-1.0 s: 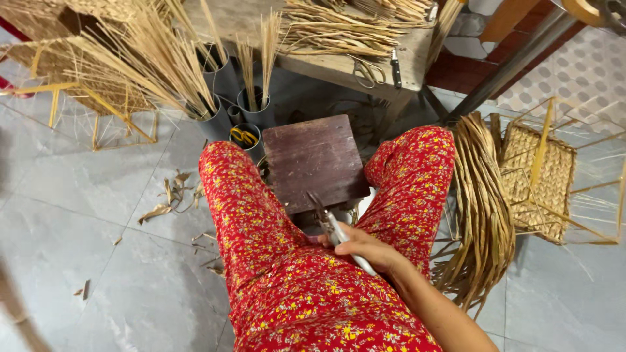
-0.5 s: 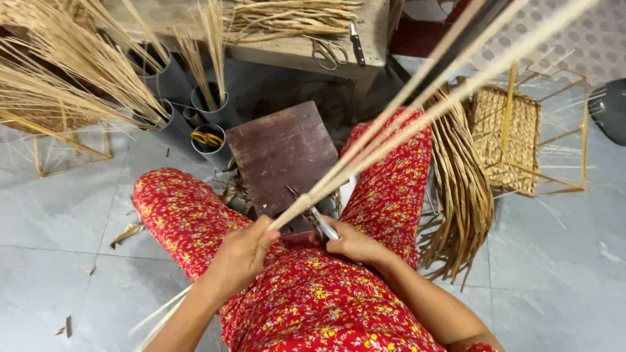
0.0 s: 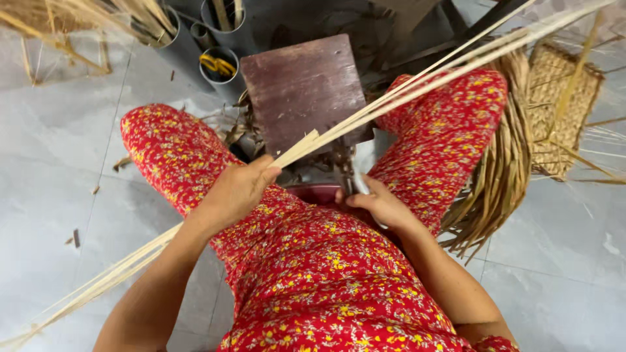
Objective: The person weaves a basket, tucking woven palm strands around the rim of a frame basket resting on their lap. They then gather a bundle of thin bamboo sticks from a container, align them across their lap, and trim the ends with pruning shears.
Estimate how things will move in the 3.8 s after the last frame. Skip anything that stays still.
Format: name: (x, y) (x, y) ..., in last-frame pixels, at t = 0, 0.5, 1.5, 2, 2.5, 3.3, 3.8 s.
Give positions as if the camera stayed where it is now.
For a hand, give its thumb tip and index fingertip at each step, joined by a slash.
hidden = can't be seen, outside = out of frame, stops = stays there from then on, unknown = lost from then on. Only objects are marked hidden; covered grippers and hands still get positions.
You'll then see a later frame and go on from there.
white-handled pruning shears: (352, 176) (345, 161) (322, 147) (317, 148) (310, 153) (308, 148) (309, 147)
bundle of thin bamboo sticks: (301, 149) (291, 126) (288, 131) (290, 134) (281, 142) stops
left hand: (277, 172)/(268, 177) (270, 144)/(264, 157) (268, 150)/(261, 164) (272, 151)/(268, 165) (266, 157)/(268, 159) (268, 154)/(271, 154) (273, 156)/(275, 156)
right hand: (350, 201)/(342, 191) (346, 192)/(337, 172) (327, 178)/(323, 143) (321, 168)/(320, 157) (313, 178)/(312, 155) (311, 170)/(312, 148) (310, 168)/(311, 147)

